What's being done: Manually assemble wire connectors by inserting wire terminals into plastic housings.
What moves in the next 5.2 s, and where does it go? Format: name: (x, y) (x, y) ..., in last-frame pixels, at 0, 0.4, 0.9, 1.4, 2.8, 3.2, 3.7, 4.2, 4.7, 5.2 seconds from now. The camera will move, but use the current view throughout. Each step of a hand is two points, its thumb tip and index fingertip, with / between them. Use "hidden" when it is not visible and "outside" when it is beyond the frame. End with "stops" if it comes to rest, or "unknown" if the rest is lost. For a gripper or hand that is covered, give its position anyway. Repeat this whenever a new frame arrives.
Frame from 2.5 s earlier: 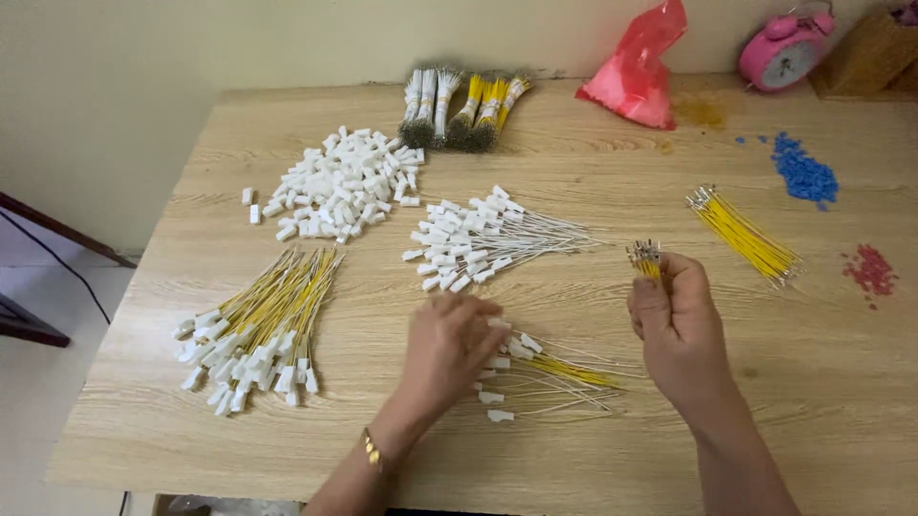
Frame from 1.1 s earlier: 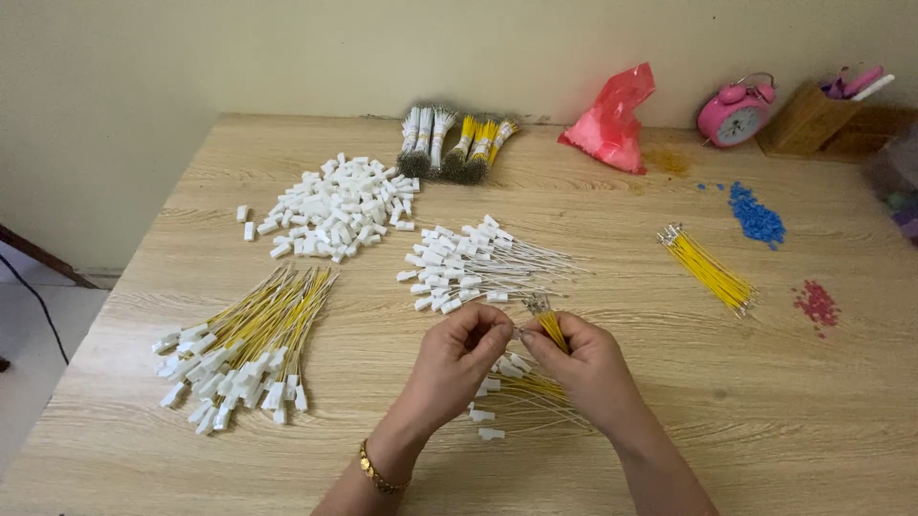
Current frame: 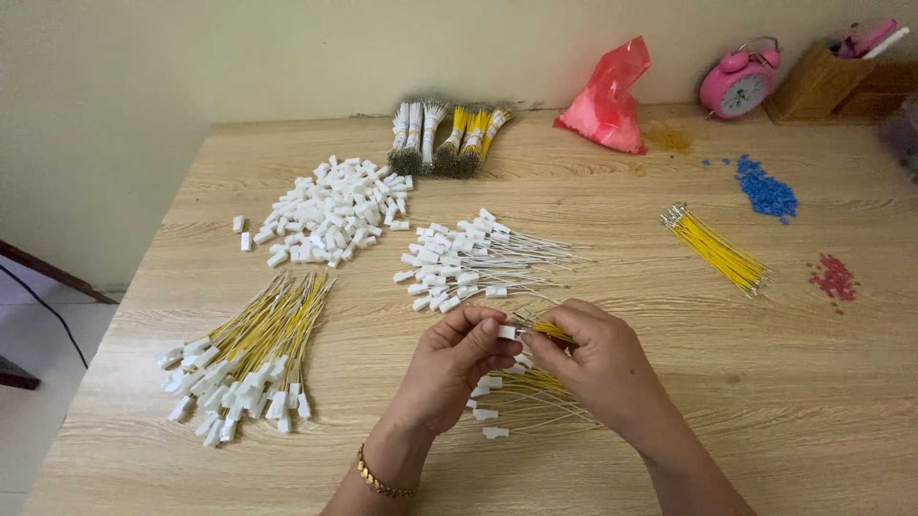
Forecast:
small bunch of yellow wires: (548, 330) (543, 314) (526, 320) (593, 254) (539, 326) (533, 332) (529, 323) (526, 311) (569, 278) (565, 284)
white housing with wire: (506, 333) (504, 326) (505, 328) (487, 342) hidden hidden hidden hidden hidden hidden
white housing with wire: hidden hidden hidden hidden (494, 334) (499, 336) (505, 337) (497, 339) (475, 337) hidden
left hand: (487, 322)/(500, 321) (485, 314)/(497, 313) (490, 318)/(498, 321) (484, 306)/(483, 302) (496, 347)/(497, 329) (482, 337)/(490, 326) (491, 338)/(497, 330) (497, 335)/(500, 332) (457, 271)/(455, 263) (471, 277)/(473, 266)
right hand: (531, 342)/(536, 338) (529, 331)/(536, 329) (519, 329)/(526, 323) (588, 268)/(586, 257) (538, 339)/(538, 321) (530, 349)/(533, 332) (521, 339)/(524, 335) (521, 330)/(527, 345) (563, 290)/(556, 286) (543, 303)/(542, 302)

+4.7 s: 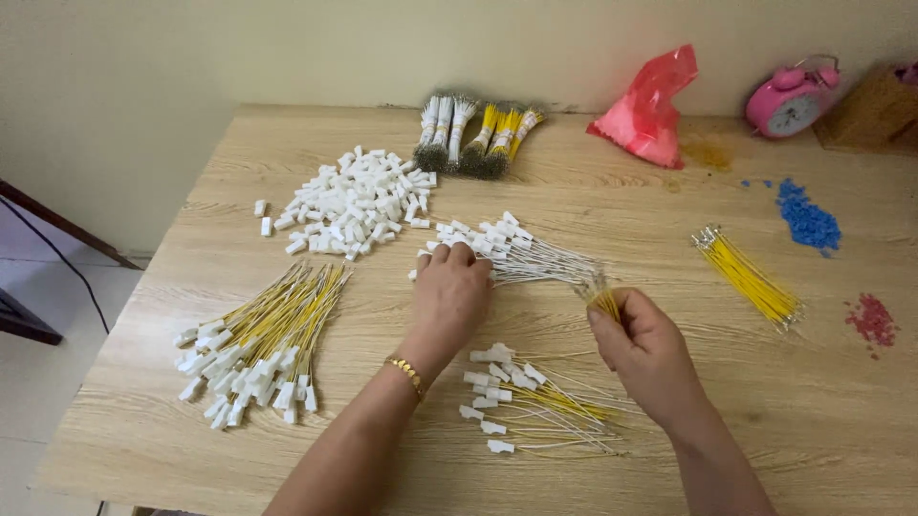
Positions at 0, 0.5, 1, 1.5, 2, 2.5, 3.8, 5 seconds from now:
small bunch of yellow wires: (605, 301) (600, 308) (589, 324) (585, 331) (587, 332) (582, 340) (620, 303) (626, 298)
white housing with wire: hidden (491, 288) (533, 327) (533, 333) (527, 331) (527, 335) (507, 352) (502, 323)
left hand: (484, 281)/(482, 273) (501, 292)/(504, 281) (533, 334)/(540, 339) (539, 338)/(543, 339) (519, 336)/(528, 325) (514, 338)/(525, 322) (511, 356)/(513, 348) (418, 227)/(419, 212)
right hand: (597, 313)/(590, 308) (576, 325)/(573, 324) (564, 341)/(563, 342) (562, 348)/(562, 348) (565, 345)/(557, 341) (565, 352)/(566, 344) (603, 319)/(590, 325) (614, 309)/(616, 309)

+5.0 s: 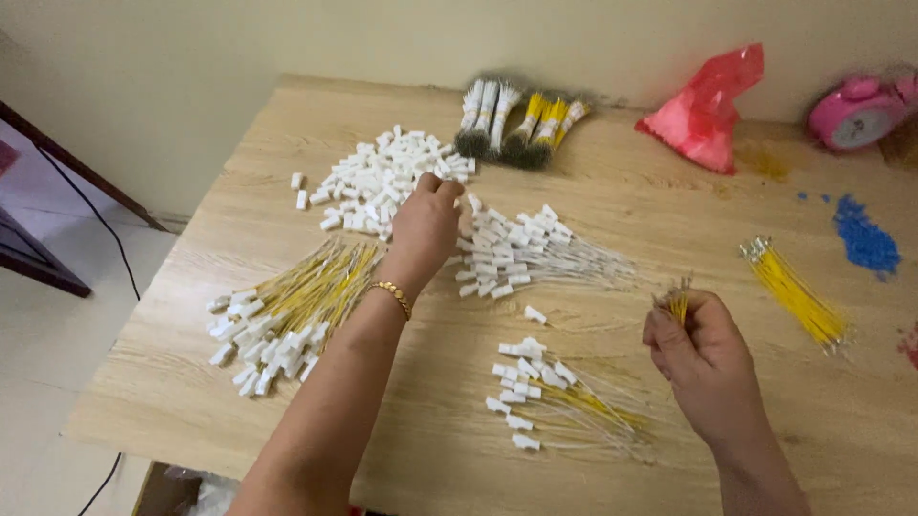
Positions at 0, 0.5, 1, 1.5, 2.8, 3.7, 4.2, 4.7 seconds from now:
small bunch of yellow wires: (677, 307) (671, 325) (666, 332) (668, 350) (615, 364) (782, 329) (760, 385) (649, 415)
white housing with wire: hidden hidden (487, 254) (523, 281) (562, 360) (541, 350) hidden hidden
left hand: (456, 208)/(458, 192) (501, 266)/(497, 249) (488, 261)/(489, 247) (537, 303)/(536, 279) (567, 371)/(578, 354) (539, 359)/(547, 346) (541, 463)/(566, 369) (556, 479)/(559, 361)
right hand: (662, 317)/(663, 317) (645, 336)/(639, 327) (640, 347)/(630, 336) (634, 359)/(635, 348) (599, 381)/(608, 374) (758, 329)/(733, 323) (736, 385)/(714, 378) (639, 426)/(632, 420)

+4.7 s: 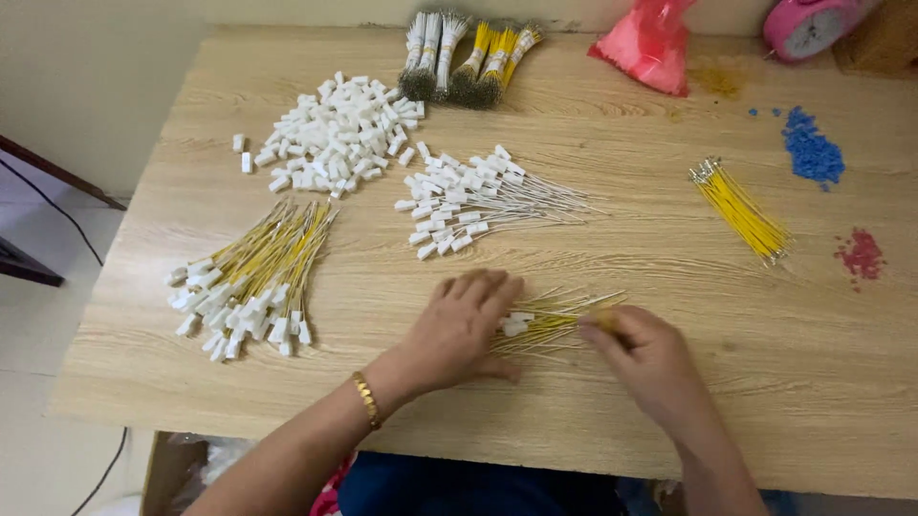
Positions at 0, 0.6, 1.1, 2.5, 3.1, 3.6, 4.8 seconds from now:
small bunch of yellow wires: (604, 318) (514, 314) (575, 297) (601, 271) (567, 262) (547, 283) (541, 290)
small batch of yellow-and-white wired connectors: (521, 324) (487, 333) (499, 326) (234, 275) hidden hidden hidden
left hand: (520, 382)/(517, 277) (495, 402)/(455, 279) (509, 385)/(489, 284) (250, 238)/(256, 203) (376, 204)/(369, 197) (496, 284)/(498, 278) (490, 286)/(501, 277)
right hand: (594, 328)/(590, 325) (506, 337)/(512, 309) (556, 313)/(545, 297) (587, 286)/(585, 280) (556, 273)/(549, 277) (531, 288)/(535, 285) (527, 298)/(529, 293)

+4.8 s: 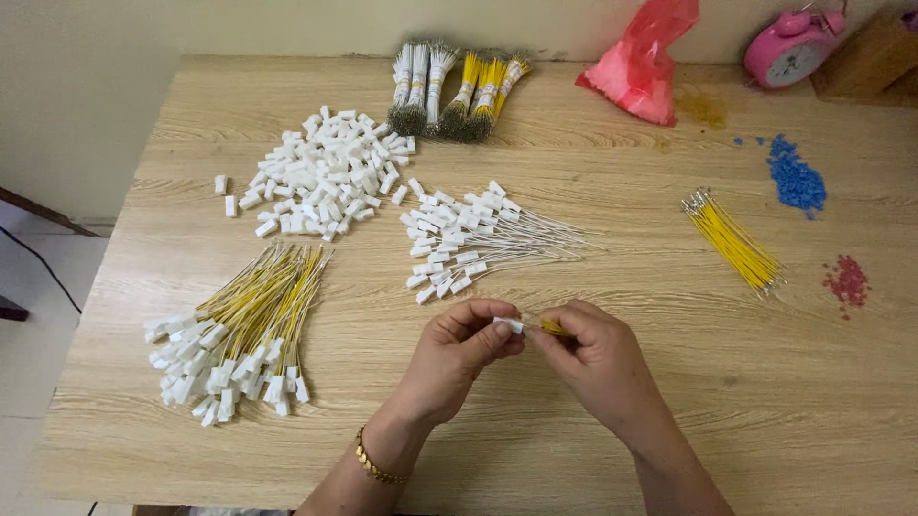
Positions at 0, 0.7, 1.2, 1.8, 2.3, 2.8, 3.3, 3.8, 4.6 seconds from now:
small bunch of yellow wires: (551, 327) (536, 332) (602, 281) (578, 297) (577, 299) (556, 314) (558, 318) (561, 312) (526, 329)
white housing with wire: (508, 325) (503, 335) (495, 347) stops
white housing with wire: hidden hidden hidden (432, 264) (445, 262) (509, 309) (505, 310) (509, 317) (497, 342)
left hand: (498, 324)/(508, 313) (499, 334)/(506, 326) (475, 339)/(474, 314) (430, 270)/(423, 263) (444, 273)/(434, 262) (492, 308)/(503, 303) (486, 305)/(500, 299) (489, 309)/(502, 306) (470, 304)/(462, 289)
right hand: (537, 336)/(538, 330) (522, 341)/(532, 342) (585, 292)/(569, 281) (555, 308)/(550, 297) (545, 309)/(542, 301) (537, 320)/(539, 308) (539, 324)/(542, 314) (536, 325)/(538, 312) (528, 341)/(537, 345)

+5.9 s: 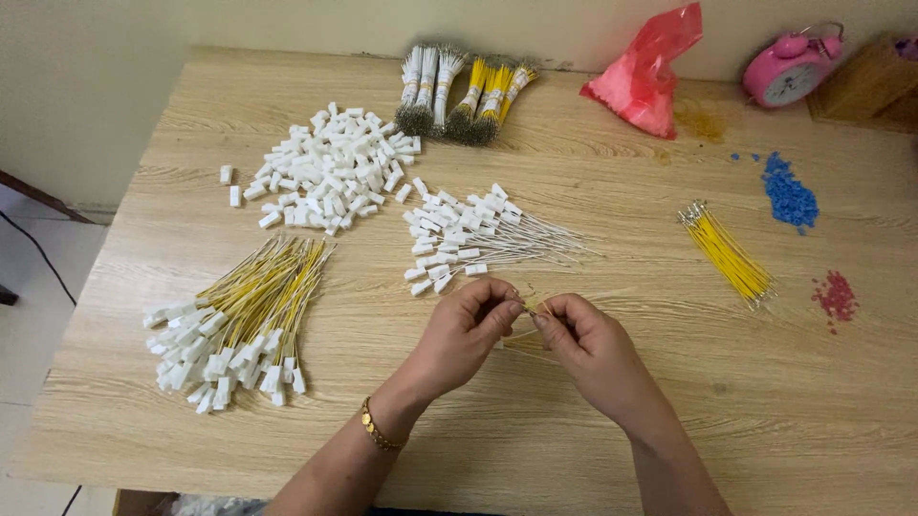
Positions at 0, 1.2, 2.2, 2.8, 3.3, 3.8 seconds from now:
small bunch of yellow wires: (535, 305) (548, 321) (581, 273) (573, 305) (567, 305) (566, 309)
white housing with wire: (515, 302) (520, 324) (490, 326) (490, 326) hidden hidden
white housing with wire: hidden hidden hidden (503, 288) (522, 311) (516, 300)
left hand: (518, 306)/(520, 305) (512, 318)/(522, 315) (493, 307)/(493, 302) (504, 295)/(501, 283) (517, 302)/(526, 297) (509, 300)/(518, 286)
right hand: (539, 321)/(538, 323) (541, 335)/(544, 322) (576, 291)/(566, 287) (551, 311)/(547, 307) (546, 315)/(546, 308) (545, 315)/(541, 306)

